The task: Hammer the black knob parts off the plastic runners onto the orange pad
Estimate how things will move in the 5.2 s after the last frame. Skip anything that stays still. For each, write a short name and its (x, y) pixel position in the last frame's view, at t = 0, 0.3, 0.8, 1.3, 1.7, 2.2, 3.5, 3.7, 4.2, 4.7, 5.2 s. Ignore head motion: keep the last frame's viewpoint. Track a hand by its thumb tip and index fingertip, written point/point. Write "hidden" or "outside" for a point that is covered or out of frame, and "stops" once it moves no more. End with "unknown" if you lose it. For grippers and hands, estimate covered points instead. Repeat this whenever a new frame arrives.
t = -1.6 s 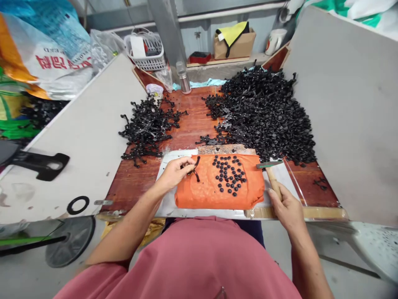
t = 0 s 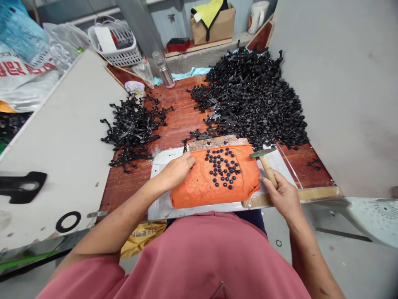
green-headed hammer with wooden handle: (269, 169) (271, 170) (234, 166) (232, 170) (222, 174) (254, 181) (242, 180) (264, 178) (260, 177) (245, 174) (224, 177)
black plastic runner with knobs: (186, 149) (190, 159) (218, 198) (212, 194) (204, 197) (198, 188) (200, 182) (201, 181) stops
left hand: (194, 165)/(193, 168) (193, 164)/(199, 166) (218, 205)/(230, 204) (211, 190)/(211, 196) (210, 186)/(209, 192) (208, 183)/(205, 189) (203, 174)/(198, 183) (204, 173)/(197, 183) stops
right hand: (264, 178)/(263, 170) (263, 178)/(262, 174) (223, 177)/(226, 178) (219, 181)/(221, 182) (215, 187)/(212, 181) (250, 190)/(247, 184) (235, 191)/(234, 190) (261, 188)/(257, 186) (259, 187)/(256, 179) (251, 188)/(247, 170) (234, 189)/(227, 171)

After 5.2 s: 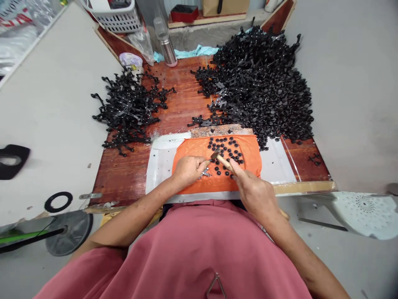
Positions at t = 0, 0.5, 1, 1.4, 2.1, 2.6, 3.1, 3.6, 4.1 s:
green-headed hammer with wooden handle: (228, 165) (251, 153) (256, 170) (255, 170) (236, 172) (245, 166) (221, 161) (265, 169) (265, 170)
black plastic runner with knobs: (205, 169) (205, 163) (207, 166) (207, 166) (206, 167) (208, 162) (213, 182) (209, 177) (211, 179)
left hand: (210, 161)/(200, 172) (207, 158)/(208, 150) (207, 163)/(203, 167) (206, 164)/(203, 167) (207, 164)/(204, 167) (207, 160)/(204, 165) (210, 177)/(211, 169) (207, 168)/(213, 169) (209, 173)/(215, 170)
right hand: (238, 178)/(231, 160) (253, 168)/(254, 147) (257, 180)/(256, 165) (255, 180)/(255, 165) (247, 187)/(238, 168) (236, 176)/(232, 167) (218, 175)/(218, 176) (258, 178)/(257, 174) (257, 178)/(256, 174)

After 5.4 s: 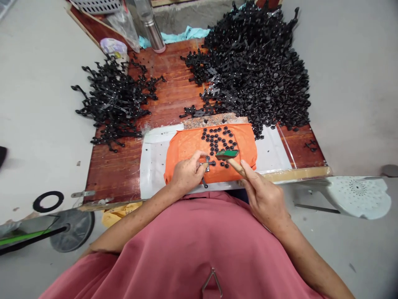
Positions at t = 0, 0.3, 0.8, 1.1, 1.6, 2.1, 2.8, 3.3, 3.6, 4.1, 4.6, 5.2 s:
green-headed hammer with wooden handle: (238, 168) (247, 164) (246, 166) (245, 167) (238, 169) (240, 169) (238, 170) (238, 171) (236, 170) (228, 168) (243, 166) (214, 151)
black plastic runner with knobs: (205, 169) (205, 168) (203, 172) (205, 172) (205, 172) (206, 171) (209, 172) (209, 171) (209, 171) (209, 171) (210, 169) (196, 167)
left hand: (204, 164)/(206, 158) (204, 164)/(206, 158) (204, 161)/(209, 156) (205, 164)/(211, 160) (206, 164)/(210, 157) (205, 161)/(205, 164) (206, 162)/(206, 165) (205, 164)/(207, 164) (207, 164)/(207, 165) (206, 165)/(207, 166) (207, 163)/(210, 162) (199, 160)/(195, 162)
right hand: (242, 180)/(235, 161) (250, 179)/(247, 157) (251, 179)/(248, 160) (249, 179)/(246, 162) (245, 182)/(240, 164) (245, 181)/(242, 164) (244, 182)/(241, 166) (244, 182)/(240, 166) (245, 182)/(239, 165) (240, 180)/(234, 163) (245, 178)/(241, 159) (209, 163)/(209, 161)

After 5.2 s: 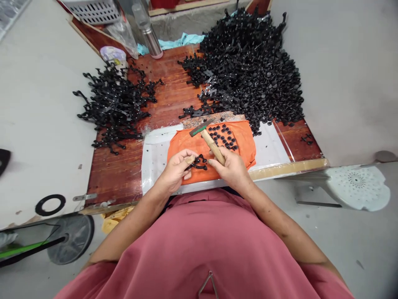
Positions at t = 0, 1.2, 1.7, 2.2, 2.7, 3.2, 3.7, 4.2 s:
green-headed hammer with wooden handle: (214, 148) (221, 166) (223, 167) (222, 167) (223, 167) (222, 163) (219, 165) (219, 166)
right hand: (210, 159)/(209, 158) (230, 178)/(224, 164) (230, 179)/(226, 165) (230, 179)/(226, 165) (231, 179)/(227, 165) (231, 177)/(224, 160) stops

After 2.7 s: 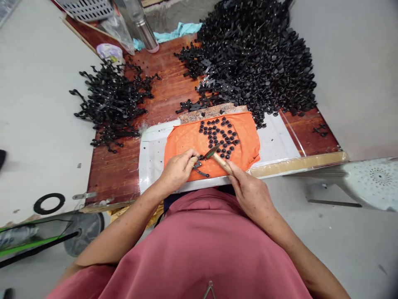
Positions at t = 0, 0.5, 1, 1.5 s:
right hand: (232, 177)/(227, 161) (231, 175)/(223, 156) stops

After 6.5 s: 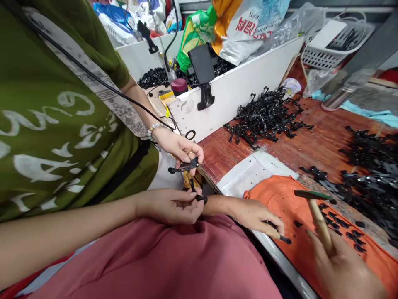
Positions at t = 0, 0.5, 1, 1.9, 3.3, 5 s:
green-headed hammer with wooden handle: (321, 226) (313, 249) (304, 274) (298, 268) (327, 258) outside
black plastic runner with knobs: (277, 232) (273, 225) (281, 221) (291, 218) (289, 218) hidden
left hand: (193, 191)/(198, 182) (190, 198)/(200, 194) unknown

